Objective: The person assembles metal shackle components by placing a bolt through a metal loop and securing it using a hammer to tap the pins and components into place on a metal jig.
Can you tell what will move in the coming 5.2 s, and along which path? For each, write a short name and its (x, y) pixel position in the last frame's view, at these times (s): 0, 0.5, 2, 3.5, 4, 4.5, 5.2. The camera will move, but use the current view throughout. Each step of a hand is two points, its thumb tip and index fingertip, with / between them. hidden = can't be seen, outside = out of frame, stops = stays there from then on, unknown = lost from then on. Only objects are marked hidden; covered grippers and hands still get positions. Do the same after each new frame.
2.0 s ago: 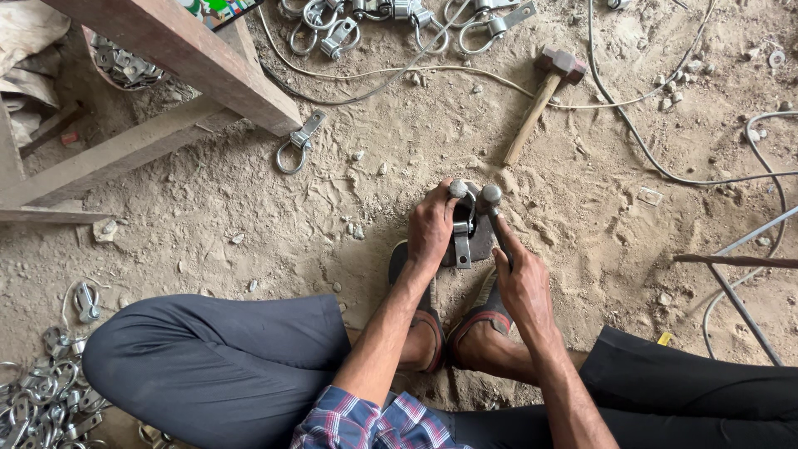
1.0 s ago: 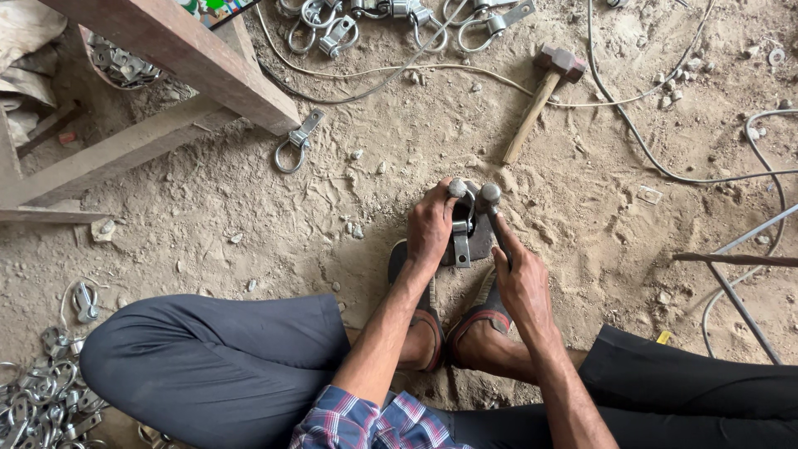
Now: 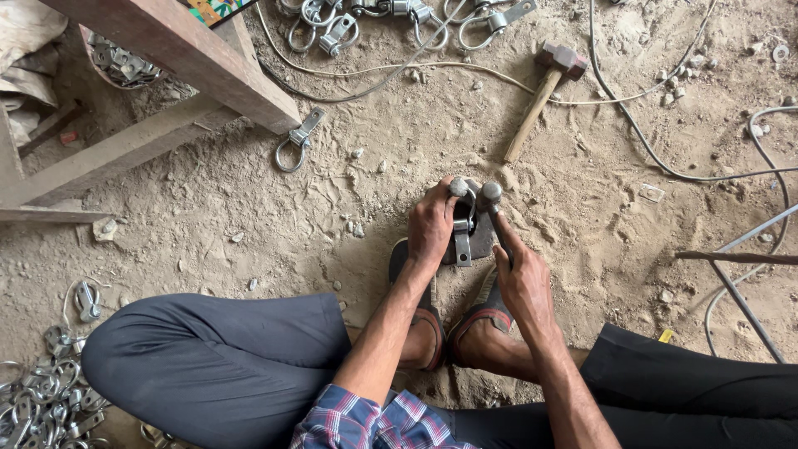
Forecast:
steel chisel: (458, 188) (457, 190) (420, 186) (425, 188) (410, 191) (414, 189) (427, 188)
left hand: (454, 192)/(451, 178) (454, 193)/(450, 181) (433, 188)/(429, 182) (437, 190)/(438, 188) (420, 191)/(414, 184) (425, 190)/(418, 181) (438, 190)/(436, 186)
right hand: (496, 249)/(502, 213) (496, 249)/(501, 215) (494, 245)/(499, 211) (486, 254)/(490, 216) (485, 249)/(492, 217) (487, 249)/(495, 217) (479, 249)/(486, 212)

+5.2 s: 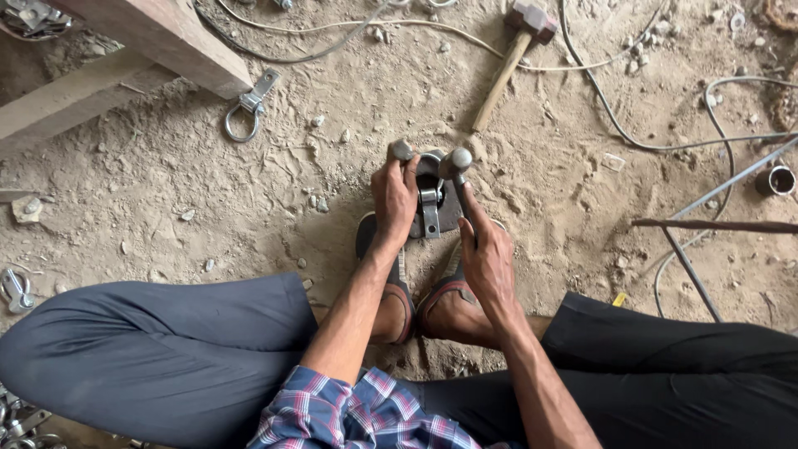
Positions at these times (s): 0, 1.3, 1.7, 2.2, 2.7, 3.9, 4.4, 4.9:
left hand: (415, 154)/(412, 150) (416, 153)/(414, 149) (405, 156)/(397, 145) (400, 158)/(395, 151) (413, 154)/(408, 149) (413, 154)/(413, 149) (406, 148)/(400, 142) (408, 150)/(403, 142)

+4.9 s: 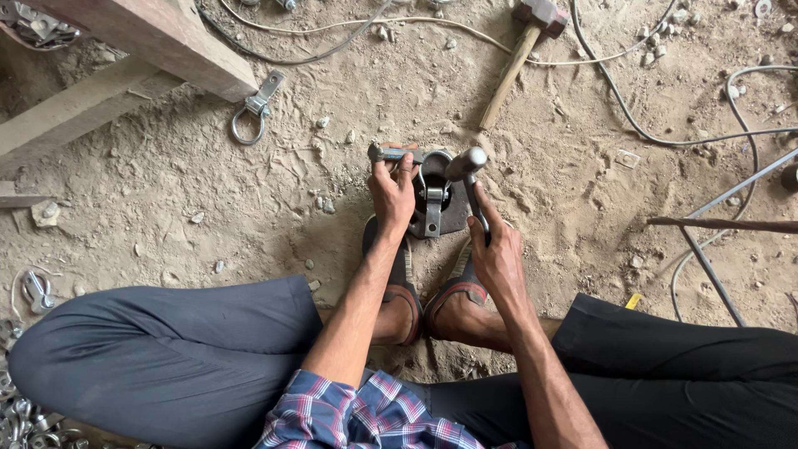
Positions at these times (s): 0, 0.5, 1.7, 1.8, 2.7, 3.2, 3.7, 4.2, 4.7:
small ball-peen hammer: (470, 182) (460, 184) (452, 198) (454, 197) (474, 197) (483, 187) (484, 183) (464, 181) (431, 183)
steel chisel: (393, 153) (408, 149) (396, 148) (391, 147) (392, 161) (391, 162) (395, 158) (421, 156) (422, 154)
left hand: (407, 155)/(403, 148) (421, 154)/(414, 150) (414, 147)/(405, 146) (410, 147)/(402, 147) (407, 158)/(399, 152) (413, 162)/(400, 152) (418, 161)/(405, 151) (428, 162)/(423, 157) (428, 163)/(422, 155)
right hand: (473, 219)/(480, 185) (467, 219)/(474, 184) (466, 231)/(470, 191) (467, 230)/(470, 190) (472, 227)/(479, 185) (477, 222)/(484, 186) (477, 221)/(485, 185) (470, 223)/(479, 180) (459, 225)/(458, 184)

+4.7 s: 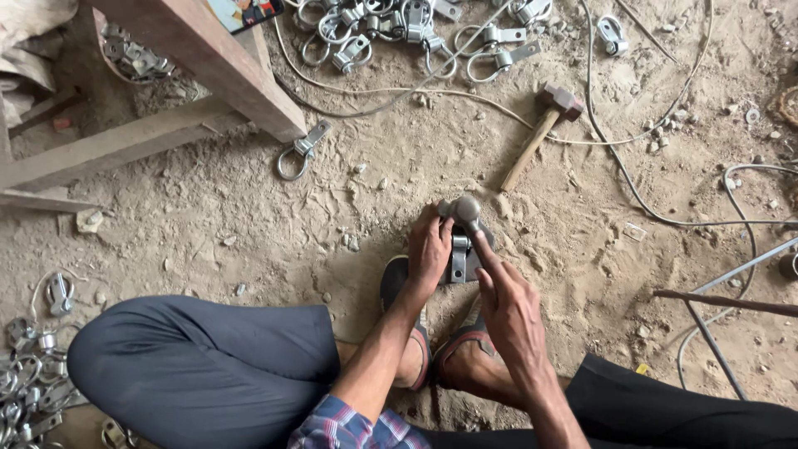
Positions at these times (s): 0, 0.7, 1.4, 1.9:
small ball-peen hammer: (474, 229) (522, 286) (512, 272) (512, 272)
steel chisel: (445, 210) (414, 216) (433, 223) (422, 225)
metal shackle with strap: (460, 243) (460, 243) (460, 238) (476, 264)
left hand: (450, 218)/(444, 211) (423, 231)/(408, 213) (437, 244)/(419, 218) (430, 231)/(456, 240)
right hand: (480, 275)/(481, 237) (513, 326)/(517, 281) (464, 252)/(465, 264) (487, 297)/(484, 306)

